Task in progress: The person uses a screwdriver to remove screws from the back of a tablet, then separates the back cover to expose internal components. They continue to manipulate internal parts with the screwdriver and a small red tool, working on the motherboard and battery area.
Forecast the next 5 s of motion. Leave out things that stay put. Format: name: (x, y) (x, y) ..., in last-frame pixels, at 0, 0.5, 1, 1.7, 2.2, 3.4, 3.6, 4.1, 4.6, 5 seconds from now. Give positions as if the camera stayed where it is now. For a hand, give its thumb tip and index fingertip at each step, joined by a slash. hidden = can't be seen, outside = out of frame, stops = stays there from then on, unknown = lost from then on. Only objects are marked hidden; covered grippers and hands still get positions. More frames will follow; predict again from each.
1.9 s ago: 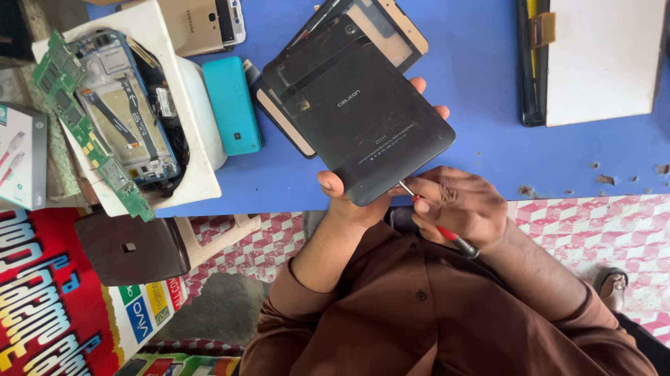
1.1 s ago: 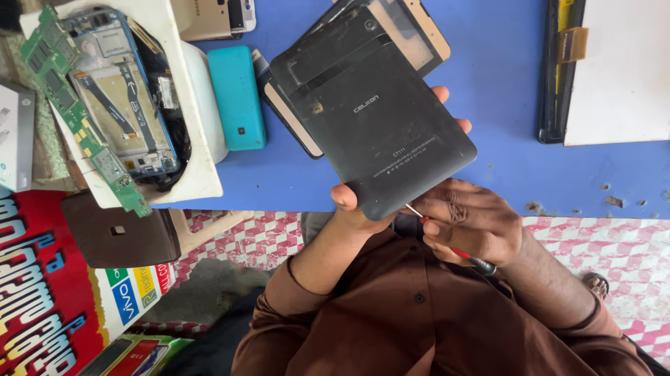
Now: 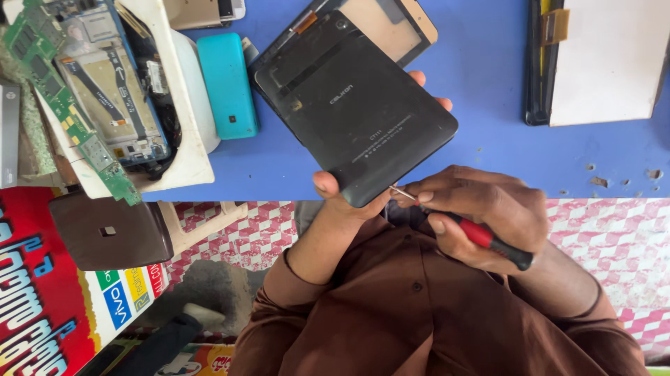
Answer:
black tablet: (354, 109) (345, 107) (348, 105) (340, 102) (345, 99) (330, 116) (335, 117) (350, 125) (322, 129) (327, 130)
red and black screwdriver: (469, 230) (440, 246) (432, 252) (411, 265) (382, 220) (428, 263) (473, 240) (507, 223) (442, 262) (460, 204)
left hand: (320, 183)/(387, 78) (305, 183)/(373, 74) (315, 179)/(381, 78) (325, 176)/(387, 81) (314, 181)/(388, 81) (308, 211)/(377, 84) (293, 209)/(375, 92) (305, 221)/(384, 102) (349, 221)/(362, 89) (401, 226)/(371, 99)
right hand: (428, 206)/(434, 194) (415, 232)/(416, 221) (396, 228)/(406, 216) (391, 232)/(395, 221) (374, 215)/(380, 225) (404, 222)/(414, 235) (450, 219)/(462, 209) (477, 207)/(476, 192) (418, 237)/(428, 237) (420, 234)/(424, 194)

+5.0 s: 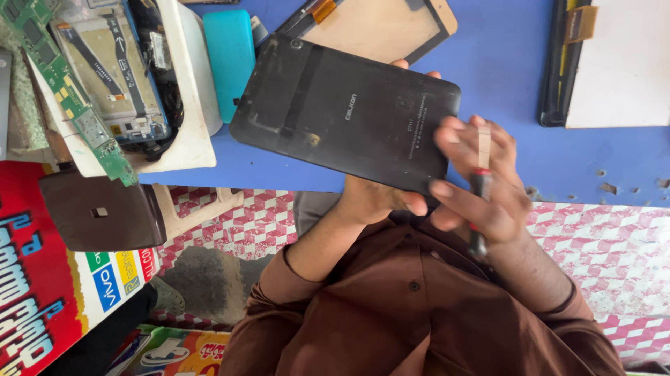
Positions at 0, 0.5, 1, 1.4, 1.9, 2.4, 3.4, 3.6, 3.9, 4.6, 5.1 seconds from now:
black tablet: (348, 113) (347, 145) (325, 145) (329, 141) (329, 141) (333, 138) (331, 133) (331, 134) (332, 137) (328, 144) (334, 142)
red and black screwdriver: (481, 193) (499, 176) (500, 198) (500, 198) (505, 202) (512, 197) (517, 228) (492, 241) (462, 249) (493, 197) (479, 188)
left hand: (418, 214)/(393, 83) (381, 208)/(322, 77) (296, 208)/(332, 78) (297, 202)/(337, 82) (310, 209)/(334, 73) (311, 205)/(336, 67) (318, 194)/(344, 65) (313, 192)/(341, 68) (321, 199)/(337, 71) (315, 205)/(335, 69) (312, 196)/(353, 69)
right hand: (437, 222)/(443, 183) (441, 201)/(462, 167) (495, 205)/(466, 185) (493, 207)/(465, 191) (494, 206)/(467, 199) (502, 196)/(472, 188) (467, 223)/(462, 217) (449, 221)/(452, 222) (428, 222)/(437, 216) (486, 197)/(453, 203) (467, 186)/(442, 201)

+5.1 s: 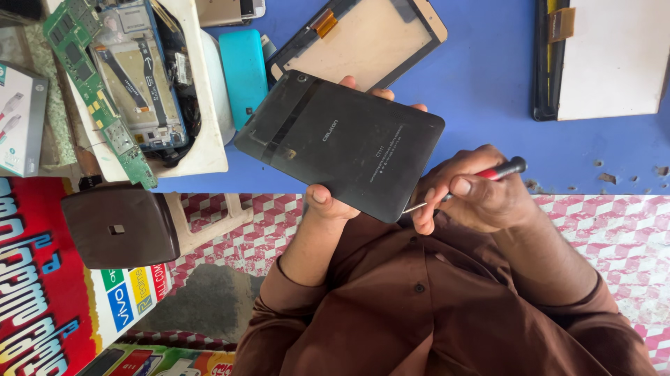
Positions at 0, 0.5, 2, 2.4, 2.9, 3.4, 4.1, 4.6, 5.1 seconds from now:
black tablet: (339, 144) (332, 142) (320, 146) (321, 143) (324, 145) (329, 144) (338, 143) (338, 140) (336, 137)
red and black screwdriver: (473, 183) (488, 209) (438, 218) (475, 234) (446, 245) (456, 233) (460, 231) (461, 233) (427, 250)
left hand: (320, 192)/(354, 80) (318, 192)/(342, 78) (347, 196)/(305, 88) (349, 196)/(303, 89) (361, 194)/(302, 95) (367, 193)/(308, 91) (380, 196)/(316, 86) (375, 192)/(315, 88) (370, 191)/(314, 88)
right hand: (462, 182)/(440, 197) (467, 216)/(440, 210) (424, 198)/(418, 201) (468, 222)/(450, 198) (420, 223)/(414, 206) (429, 218)/(414, 201) (435, 216)/(416, 205) (436, 217)/(419, 203) (405, 204)/(399, 202)

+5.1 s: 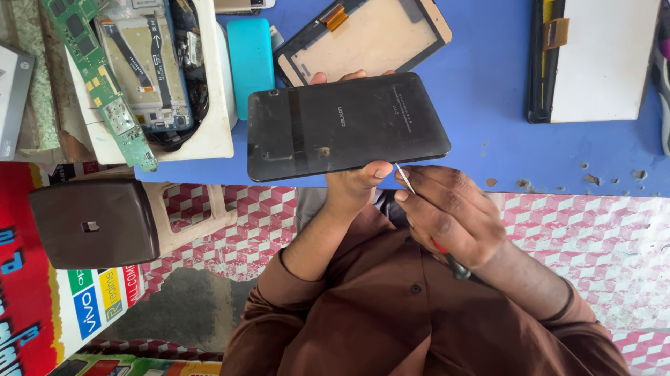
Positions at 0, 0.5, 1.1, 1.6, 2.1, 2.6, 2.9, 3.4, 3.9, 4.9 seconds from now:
black tablet: (347, 125) (344, 124) (359, 141) (357, 129) (366, 129) (372, 134) (369, 135) (376, 129) (376, 127) (366, 117)
red and black screwdriver: (434, 236) (413, 211) (456, 241) (463, 223) (462, 219) (468, 222) (471, 217) (461, 216) (436, 229) (516, 222)
left hand: (382, 177)/(323, 78) (371, 175)/(327, 77) (401, 201)/(342, 82) (390, 185)/(349, 72) (401, 183)/(355, 75) (361, 202)/(352, 71) (368, 196)/(345, 74) (376, 177)/(356, 73) (383, 175)/(354, 77) (394, 154)/(355, 79)
right hand: (412, 193)/(409, 188) (391, 190)/(388, 193) (423, 229)/(426, 221) (435, 211)/(418, 202) (436, 206)/(414, 200) (442, 212)/(425, 204) (449, 206)/(430, 197) (438, 207)/(418, 197) (405, 191)/(409, 190) (436, 219)/(474, 194)

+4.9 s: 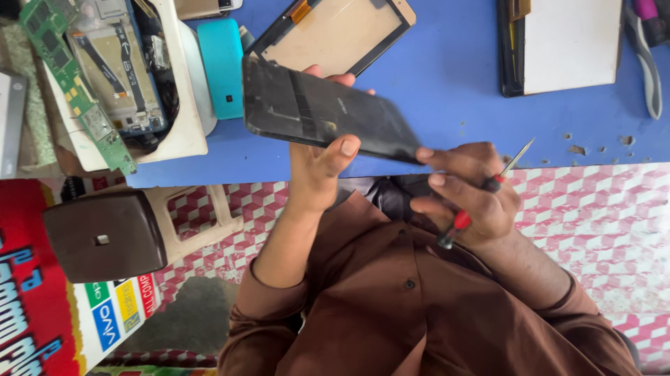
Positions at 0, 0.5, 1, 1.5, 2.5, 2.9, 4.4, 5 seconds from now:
black tablet: (330, 110) (361, 93) (396, 61) (397, 56) (425, 77) (407, 84) (407, 94) (409, 97)
red and black screwdriver: (482, 201) (437, 155) (446, 146) (448, 141) (509, 93) (542, 129) (465, 165) (521, 158)
left hand: (357, 143)/(319, 74) (403, 126)/(349, 60) (446, 81)/(358, 10) (445, 72)/(355, 7) (444, 140)/(378, 39) (419, 138)/(371, 58) (418, 140)/(374, 77) (422, 145)/(379, 80)
right hand: (404, 204)/(438, 176) (406, 201)/(392, 120) (411, 183)/(413, 109) (420, 164)/(413, 110) (468, 107)/(484, 40) (573, 132)/(511, 102) (446, 139)/(447, 142) (484, 135)/(487, 128)

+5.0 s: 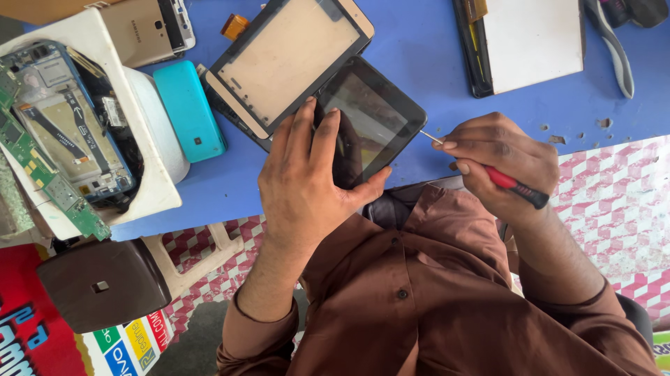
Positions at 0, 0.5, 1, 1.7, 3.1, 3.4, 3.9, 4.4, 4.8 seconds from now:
black tablet: (366, 123) (362, 122) (364, 120) (379, 127) (384, 111) (378, 108) (375, 104) (373, 90) (349, 71)
black tablet back cover: hidden hidden hidden hidden hidden (418, 128) (411, 116) (388, 122) (367, 117)
red and black screwdriver: (492, 172) (476, 174) (460, 182) (521, 167) (477, 164) (476, 159) (469, 157) (457, 132) (441, 112)
left hand: (389, 168)/(331, 112) (388, 167)/(335, 113) (386, 168)/(335, 112) (394, 173)/(349, 113) (399, 158)/(356, 92) (391, 153)/(348, 89) (385, 144)/(352, 91) (375, 119)/(360, 90) (333, 76)/(318, 81)
right hand: (451, 151)/(451, 145) (439, 159)/(440, 148) (424, 152)/(432, 158) (490, 154)/(481, 152) (442, 149)/(451, 128) (439, 145)/(450, 120) (428, 162)/(435, 138) (399, 148)/(432, 110) (373, 139)/(413, 98)

